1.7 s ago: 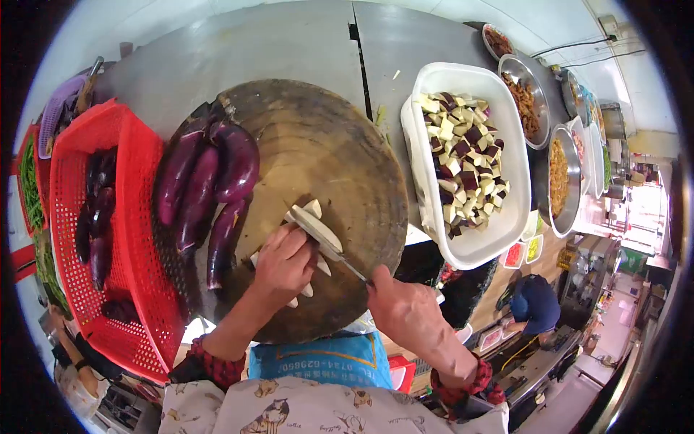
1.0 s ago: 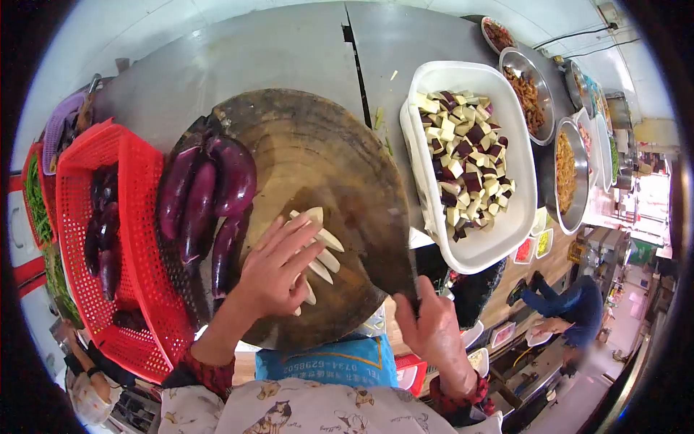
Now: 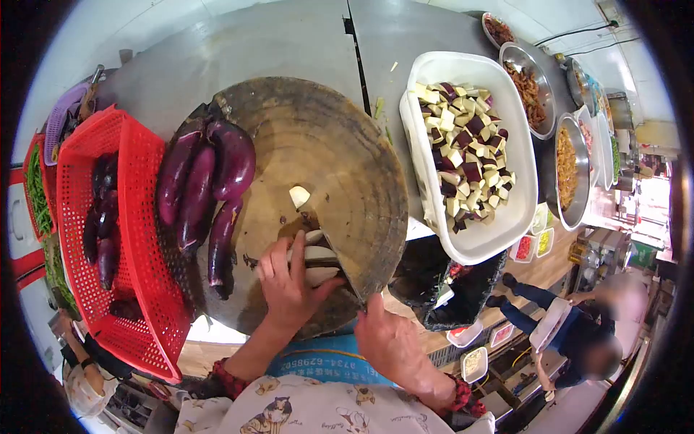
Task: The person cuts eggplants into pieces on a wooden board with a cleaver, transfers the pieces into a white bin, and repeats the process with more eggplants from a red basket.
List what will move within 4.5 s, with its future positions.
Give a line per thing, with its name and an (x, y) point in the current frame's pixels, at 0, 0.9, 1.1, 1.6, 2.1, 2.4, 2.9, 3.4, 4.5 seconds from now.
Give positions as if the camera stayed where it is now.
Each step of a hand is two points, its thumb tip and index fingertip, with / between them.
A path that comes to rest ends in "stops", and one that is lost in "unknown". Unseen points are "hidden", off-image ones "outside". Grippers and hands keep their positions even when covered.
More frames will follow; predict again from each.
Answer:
steel cleaver: (338, 260) (320, 251) (316, 270) (302, 271) (319, 262) (374, 281) (366, 256) (410, 208) (434, 185)
bunch of cut eggplant strips: (314, 258) (309, 260) (305, 262) (297, 261) (288, 267) (288, 267) (323, 231) (398, 193) hidden
plump curved eggplant: (235, 158) (235, 158) (235, 158) (235, 158) (235, 158) (235, 158) (235, 158) (235, 158) (261, 154)
left hand: (337, 282)/(304, 234) (295, 264)/(292, 251) (282, 266)/(279, 254) (268, 272)/(262, 263) (261, 290)/(251, 278) (295, 295)/(270, 265) (341, 264)/(313, 192) (427, 224)/(405, 162) (261, 199)/(241, 164)
right hand: (359, 317)/(372, 310) (343, 306)/(354, 302) (339, 331)/(351, 326) (319, 330)/(334, 323) (335, 324)/(348, 315) (368, 335)/(381, 331) (350, 288)/(350, 298) (400, 265)/(399, 269) (432, 258)/(436, 246)

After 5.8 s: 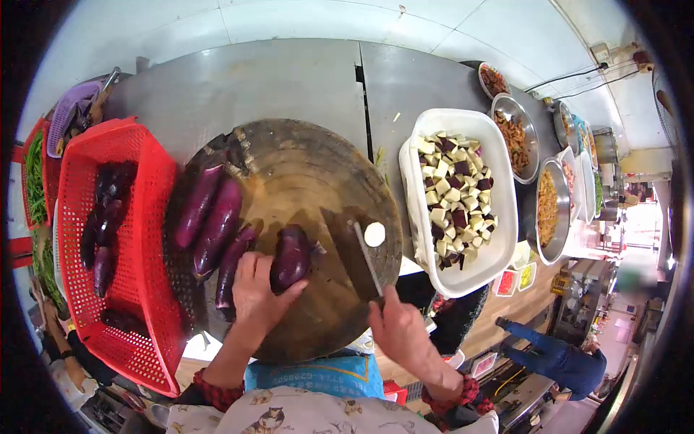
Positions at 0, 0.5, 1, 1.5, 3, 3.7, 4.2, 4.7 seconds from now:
steel cleaver: (367, 258) (329, 302) (322, 299) (319, 260) (332, 304) (301, 296) (290, 298) (281, 299)
plump curved eggplant: (291, 258) (297, 268) (295, 265) (278, 282) (289, 288) (302, 301) (295, 301) (294, 300)
thick eggplant stem end: (374, 233) (350, 232) stops
left hand: (301, 289)/(277, 260) (301, 282)/(282, 282) (302, 280)/(282, 284) (276, 294)/(269, 286) (269, 296)/(288, 272) (288, 329)/(289, 313) (288, 328)/(286, 316) (278, 331)/(276, 320)
right hand: (370, 307)/(382, 302) (350, 349)/(360, 342) (334, 342)/(348, 335) (333, 312)/(345, 305) (350, 354)/(362, 350) (329, 350)/(340, 345) (318, 345)/(328, 341) (304, 345)/(316, 341)

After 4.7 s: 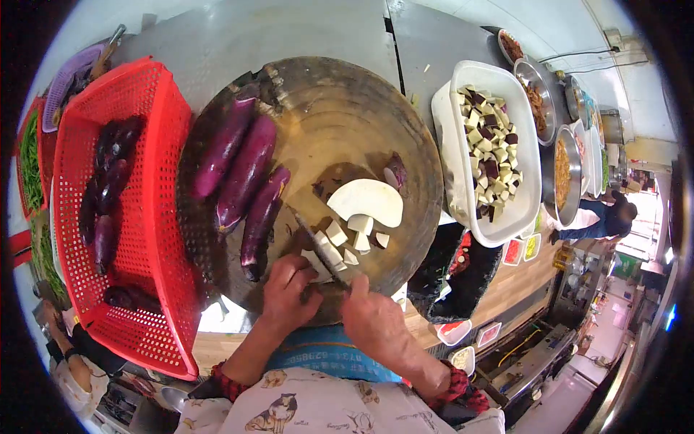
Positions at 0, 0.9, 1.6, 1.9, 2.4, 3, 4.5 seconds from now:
steel cleaver: (319, 250) (447, 232) (482, 228) (548, 261) (456, 241) (332, 258) (324, 249)
plump curved eggplant: (331, 252) (359, 246) (359, 246) (359, 246) (359, 246) (356, 235) (379, 200)
curved eggplant half: (367, 201) (388, 204) (325, 185) (325, 185) (325, 185) (269, 196) (333, 233)
thick eggplant stem end: (396, 174) (397, 176) (386, 168) (479, 260) hidden hidden hidden
left hand: (313, 288)/(314, 274) (378, 207)/(388, 178) (394, 178)/(402, 156) (489, 279)/(489, 246) (321, 217)/(312, 181) (269, 197)/(247, 175) (327, 261)/(328, 243)
right hand: (346, 301)/(360, 296) (430, 289)/(439, 283) (477, 283)/(482, 274) (521, 310)/(525, 301) (460, 292)/(459, 281) (370, 293)/(376, 281) (361, 295)/(370, 289)

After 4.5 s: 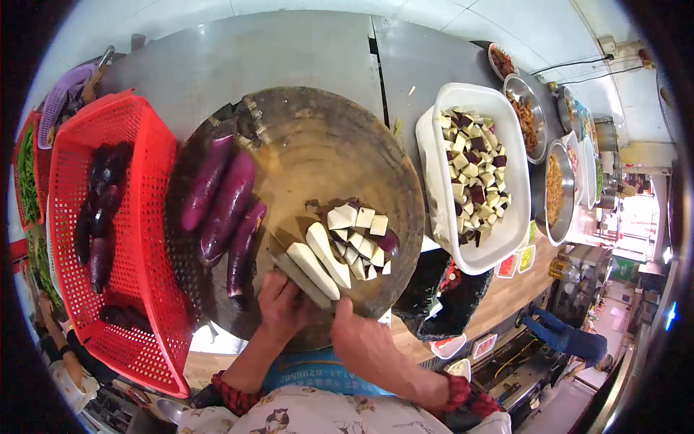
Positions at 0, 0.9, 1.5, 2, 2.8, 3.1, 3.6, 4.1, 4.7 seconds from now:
steel cleaver: (304, 282) (376, 275) (336, 274) (315, 265) (298, 288) (350, 275) (412, 261) (365, 251) (524, 195)
plump curved eggplant: (360, 237) (360, 237) (360, 237) (360, 237) (360, 237) (360, 237) (360, 235) (345, 233) (507, 189)
curved eggplant half: (312, 266) (336, 279) (328, 274) (326, 273) (306, 276) (306, 271) (336, 242) (336, 236) (504, 194)
left hand: (307, 292)/(307, 277) (325, 298)/(325, 268) (316, 294)/(310, 278) (309, 292)/(308, 278) (285, 303)/(277, 290) (324, 305)/(284, 258) (381, 266)/(349, 200) (379, 241)/(368, 207) (523, 204)/(528, 165)
right hand: (339, 326)/(348, 321) (389, 334)/(400, 327) (365, 325)/(375, 318) (345, 313)/(356, 309) (324, 333)/(339, 328) (367, 326)/(376, 326) (410, 299)/(408, 312) (370, 285)/(366, 279) (521, 237)/(523, 233)

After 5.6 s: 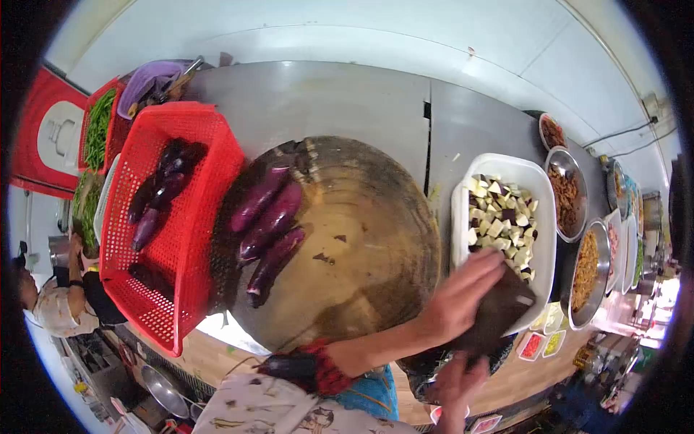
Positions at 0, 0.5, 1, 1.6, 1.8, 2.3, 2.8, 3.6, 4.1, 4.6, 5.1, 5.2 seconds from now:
steel cleaver: (494, 309) (474, 300) (406, 313) (354, 276) (395, 276) (329, 318) (317, 287) (292, 303) (323, 309) (368, 314) (335, 312) (320, 291)
slender purple eggplant: (275, 261) (276, 257) (304, 289) (298, 303) (304, 287) (314, 294) (312, 296) (298, 300) (295, 299) (315, 309) stops
left hand: (472, 288)/(494, 262) (289, 268)/(287, 238) (281, 280)/(278, 275) (286, 311)/(277, 295) (308, 310)/(294, 302) (312, 301)/(303, 305) (308, 305)/(303, 303) (289, 319)/(291, 311) (285, 318)/(289, 310) (307, 328)/(306, 293) (298, 322)/(298, 309) (299, 321)/(297, 308)
right hand: (461, 350)/(459, 352) (447, 348)/(451, 340) (384, 353)/(391, 350) (359, 321)/(372, 319) (370, 322)/(383, 320) (330, 366)/(343, 363) (318, 333)/(330, 335) (307, 361)/(320, 361) (327, 355)/(338, 352) (353, 360)/(364, 359) (333, 343)/(347, 345) (332, 338)/(345, 339)

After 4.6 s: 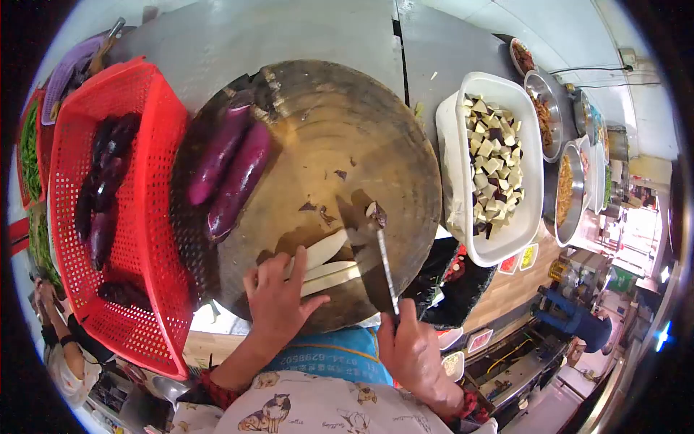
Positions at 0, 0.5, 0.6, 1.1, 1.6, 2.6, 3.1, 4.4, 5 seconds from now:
steel cleaver: (385, 264) (344, 270) (319, 249) (319, 250) (302, 299) (401, 291) (331, 275) (520, 219) (555, 280)
slender purple eggplant: (314, 269) (313, 268) (314, 265) (312, 266) (301, 273) (327, 250) (311, 253) hidden hidden
left hand: (314, 294)/(303, 255) (301, 291)/(297, 277) (301, 289)/(297, 275) (297, 294)/(290, 281) (275, 301)/(272, 288) (340, 277)/(313, 225) (342, 281)/(326, 231) (328, 286)/(325, 277) (369, 241)/(370, 210)
right hand: (383, 320)/(395, 316) (353, 306)/(369, 304) (348, 300)/(363, 297) (341, 311)/(357, 309) (320, 332)/(333, 328) (393, 331)/(390, 341) (347, 315)/(346, 301) (506, 264)/(505, 262) (534, 305)/(532, 305)

